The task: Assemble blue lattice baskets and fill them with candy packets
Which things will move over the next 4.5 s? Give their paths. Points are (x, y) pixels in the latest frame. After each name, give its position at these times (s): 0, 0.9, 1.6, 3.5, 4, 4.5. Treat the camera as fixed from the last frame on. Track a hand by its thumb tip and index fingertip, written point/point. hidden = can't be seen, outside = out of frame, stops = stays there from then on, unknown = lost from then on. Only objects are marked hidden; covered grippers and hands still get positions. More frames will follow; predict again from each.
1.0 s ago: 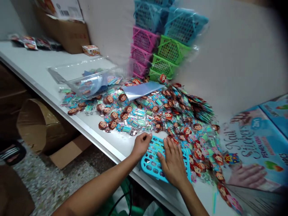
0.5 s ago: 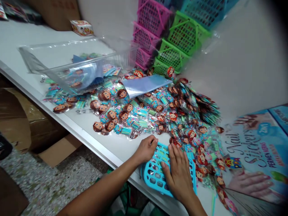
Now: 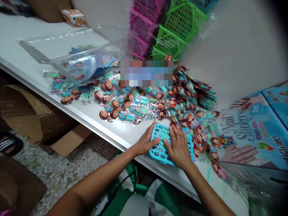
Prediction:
blue lattice basket with lid: (170, 145) (174, 148) (178, 150) (168, 140) (161, 138) (164, 140)
bluish stack of plastic bags: (145, 76) (145, 76) (145, 76) hidden hidden (89, 61)
left hand: (160, 138)/(157, 121) (174, 135)/(174, 125) (176, 161)/(187, 141) unknown
right hand: (165, 140)/(170, 127) (172, 139)/(175, 126) (190, 146)/(190, 135) (183, 127)/(179, 122) (175, 133)/(172, 127) (180, 133)/(176, 127)

